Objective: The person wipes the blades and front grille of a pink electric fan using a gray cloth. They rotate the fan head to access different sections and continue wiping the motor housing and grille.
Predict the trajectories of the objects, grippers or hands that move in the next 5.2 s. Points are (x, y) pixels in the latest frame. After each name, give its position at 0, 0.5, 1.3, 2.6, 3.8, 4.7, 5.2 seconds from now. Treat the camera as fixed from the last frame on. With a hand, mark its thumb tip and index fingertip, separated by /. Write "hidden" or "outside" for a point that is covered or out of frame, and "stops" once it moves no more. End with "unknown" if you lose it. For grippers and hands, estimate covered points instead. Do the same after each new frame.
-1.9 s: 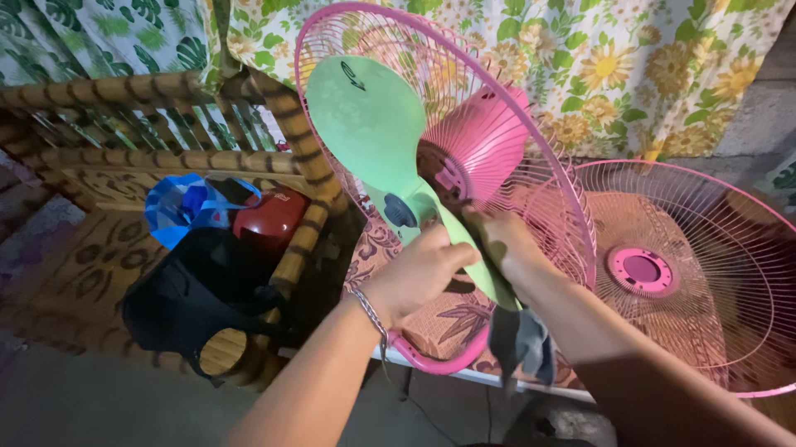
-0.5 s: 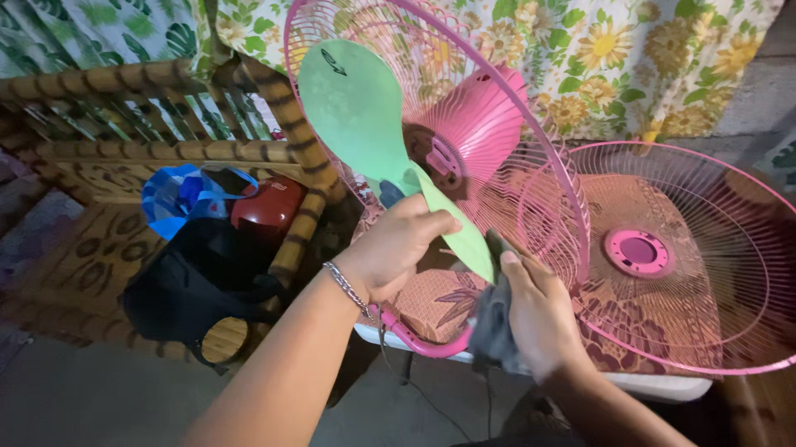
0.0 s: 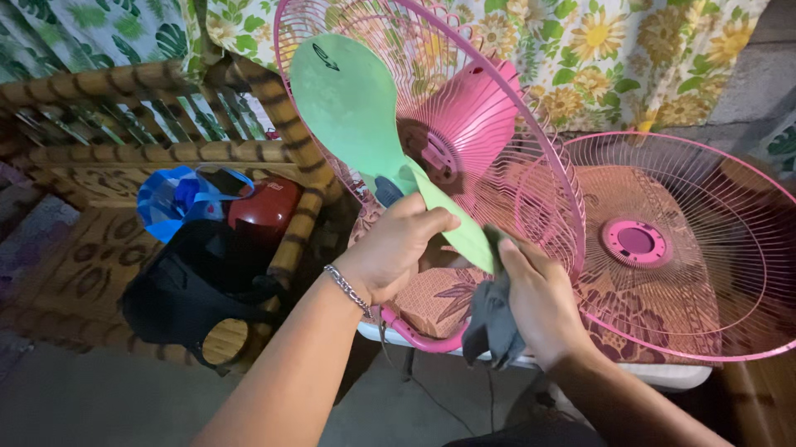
gray cloth: (493, 317) (498, 312) (593, 331) (624, 175) (539, 215) (584, 135) (505, 200)
pink electric fan with green blades: (420, 174) (418, 171) (409, 172) (444, 170) (434, 161) (462, 144) (420, 126)
left hand: (455, 217)/(467, 215) (466, 221)/(470, 225) (459, 162)/(460, 181) (374, 281)/(358, 268) (367, 94)/(333, 25) (383, 150)/(324, 88) (483, 193)/(387, 93)
right hand: (507, 246)/(485, 232) (508, 243)/(498, 239) (624, 258)/(616, 246) (619, 100)/(626, 101) (574, 130)/(558, 128) (624, 54)/(615, 46) (494, 109)/(494, 101)

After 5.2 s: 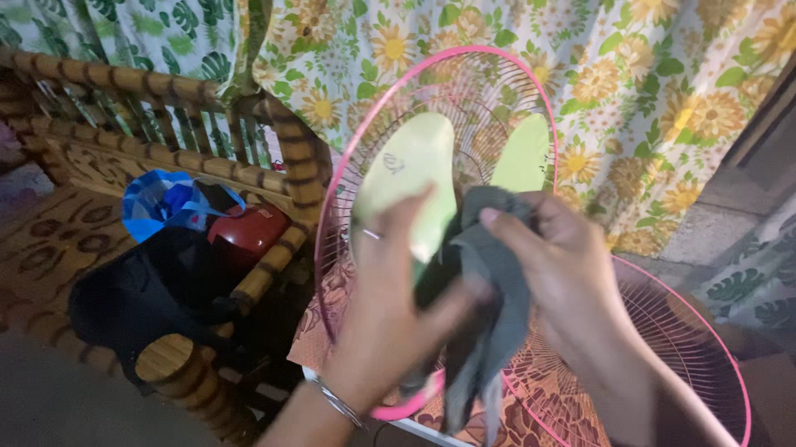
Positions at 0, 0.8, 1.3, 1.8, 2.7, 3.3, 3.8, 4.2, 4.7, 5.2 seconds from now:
gray cloth: (488, 292) (334, 288) (392, 254) (431, 155) (422, 148) (384, 144) (403, 375) (461, 376) (434, 325) (387, 229)
pink electric fan with green blades: (435, 217) (410, 222) (398, 200) (398, 202) (382, 207) (415, 216) (421, 218) (431, 224) (433, 243) (428, 239)
left hand: (472, 282)/(417, 186) (328, 307)/(302, 251) (378, 290)/(354, 229) (433, 162)/(431, 159) (421, 156)/(448, 171) (381, 151)/(400, 154) (400, 253)/(418, 241) (403, 275)/(435, 275) (396, 219)/(409, 192) (365, 241)/(385, 215)
right hand: (492, 216)/(492, 208) (333, 210)/(415, 155) (425, 217)/(409, 190) (449, 242)/(432, 213) (436, 260)/(420, 218) (393, 302)/(394, 226) (380, 293)/(384, 214) (393, 238)/(405, 180) (417, 208)/(411, 176) (397, 244)/(407, 190)

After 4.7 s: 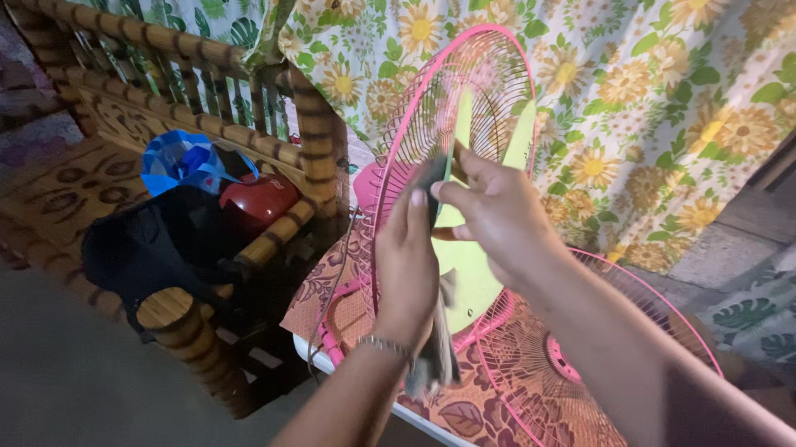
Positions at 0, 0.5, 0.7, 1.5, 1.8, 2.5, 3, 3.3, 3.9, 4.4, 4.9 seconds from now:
gray cloth: (438, 298) (405, 199) (395, 205) (407, 241) (422, 215) (416, 300) (427, 318) (430, 313) (437, 318) (426, 346) (428, 314)
pink electric fan with green blades: (448, 217) (444, 212) (450, 210) (455, 205) (441, 214) (440, 213) (437, 213) (430, 207) (434, 203) (447, 206) (477, 207)
left hand: (415, 191)/(431, 168) (383, 208)/(404, 187) (371, 207)/(400, 202) (381, 211)/(404, 226) (408, 205)/(428, 205) (410, 212)/(419, 211) (430, 217)/(447, 219) (433, 177)/(447, 156) (414, 226)/(438, 231) (440, 187)/(438, 169) (399, 277)/(428, 235)
right hand: (436, 183)/(434, 153) (412, 217)/(428, 166) (413, 225)/(424, 170) (408, 184)/(431, 154) (430, 166)/(433, 166) (450, 132)/(442, 139) (444, 141)/(442, 149) (446, 137)/(443, 147) (434, 168)/(428, 165) (425, 167)/(445, 146) (443, 215)/(437, 188)

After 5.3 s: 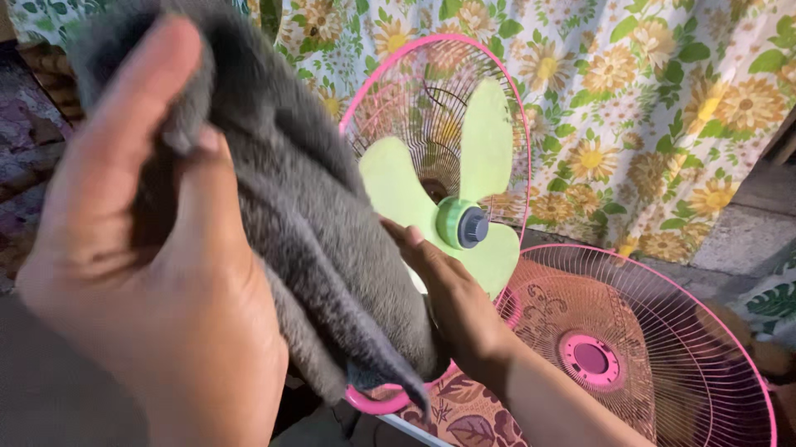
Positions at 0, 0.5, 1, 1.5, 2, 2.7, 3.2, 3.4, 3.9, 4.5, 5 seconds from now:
gray cloth: (305, 211) (480, 266) (460, 227) (518, 250) (508, 303) (578, 220) (573, 102) (606, 107) (442, 214) (484, 151) (462, 219)
pink electric fan with green blades: (448, 217) (444, 216) (446, 219) (448, 225) (440, 235) (449, 236) (448, 235) (444, 234) (419, 223) (411, 221) (408, 220)
left hand: (222, 155)/(200, 80) (451, 226)/(436, 168) (397, 161)/(396, 118) (363, 118)/(351, 42) (342, 127)/(338, 60) (404, 135)/(332, 57) (367, 162)/(355, 53) (361, 168)/(367, 54) (363, 164)/(368, 50) (346, 159)/(358, 41) (360, 84)/(366, 56)
right hand: (413, 232)/(379, 223) (510, 206)/(530, 200) (466, 222)/(459, 187) (531, 205)/(540, 168) (507, 251)/(538, 233) (479, 185)/(504, 150) (603, 128)/(620, 99) (608, 102)/(664, 65) (450, 173)/(451, 150) (482, 100)/(484, 86) (455, 147)/(452, 134)

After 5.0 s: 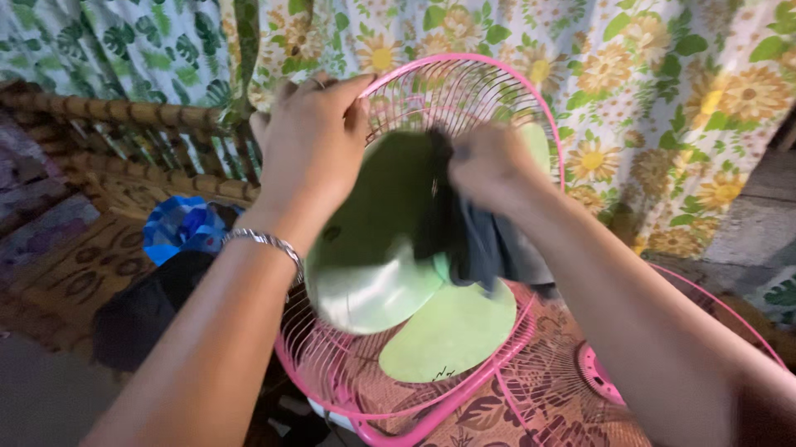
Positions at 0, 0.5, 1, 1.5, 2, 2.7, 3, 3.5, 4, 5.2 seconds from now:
gray cloth: (473, 236) (402, 251) (391, 196) (436, 289) (413, 250) (412, 242) (414, 260) (376, 273) (379, 266) (454, 259)
left hand: (359, 109)/(363, 80) (363, 113)/(363, 80) (358, 90)/(366, 97) (382, 132)/(370, 100) (363, 102)/(372, 126) (372, 112)/(374, 117) (362, 115)/(375, 118) (348, 112)/(366, 119) (355, 112)/(372, 121) (357, 116)/(371, 114)
right hand: (459, 163)/(455, 150) (388, 198)/(372, 170) (417, 125)/(415, 84) (415, 234)/(421, 228) (417, 178)/(412, 168) (406, 194)/(404, 190) (399, 213)/(405, 210) (380, 227)/(369, 172) (380, 218)/(375, 193) (432, 231)/(430, 228)

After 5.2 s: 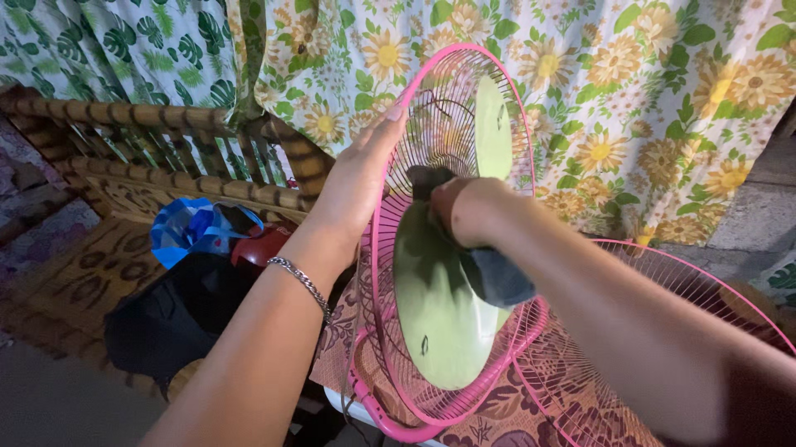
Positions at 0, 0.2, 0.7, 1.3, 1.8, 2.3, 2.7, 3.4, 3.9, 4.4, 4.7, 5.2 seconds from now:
gray cloth: (479, 255) (464, 262) (462, 267) (443, 253) (404, 352) (412, 319) (382, 335) (601, 226) (433, 115) (485, 179) (473, 208) (461, 156)
pink electric fan with green blades: (448, 242) (446, 244) (444, 253) (454, 263) (458, 250) (451, 257) (447, 256) (454, 250) (447, 248) stops
left hand: (393, 114)/(398, 110) (395, 113)/(403, 111) (405, 109)/(409, 107) (412, 101)/(422, 112) (394, 117)/(409, 108) (396, 136)/(392, 133) (365, 178)/(377, 175) (361, 137)/(328, 90) (369, 104)/(362, 108) (367, 114)/(360, 105) (375, 122)/(364, 87) (370, 111)/(366, 97)
right hand: (457, 227)/(453, 224) (448, 229)/(447, 226) (447, 229)/(453, 230) (445, 197)/(423, 178) (419, 361)/(414, 341) (415, 289)/(397, 238) (395, 319)/(369, 284) (633, 191)/(630, 170) (452, 102)/(459, 45) (490, 154)/(488, 139) (489, 202)/(481, 194) (479, 153)/(453, 118)

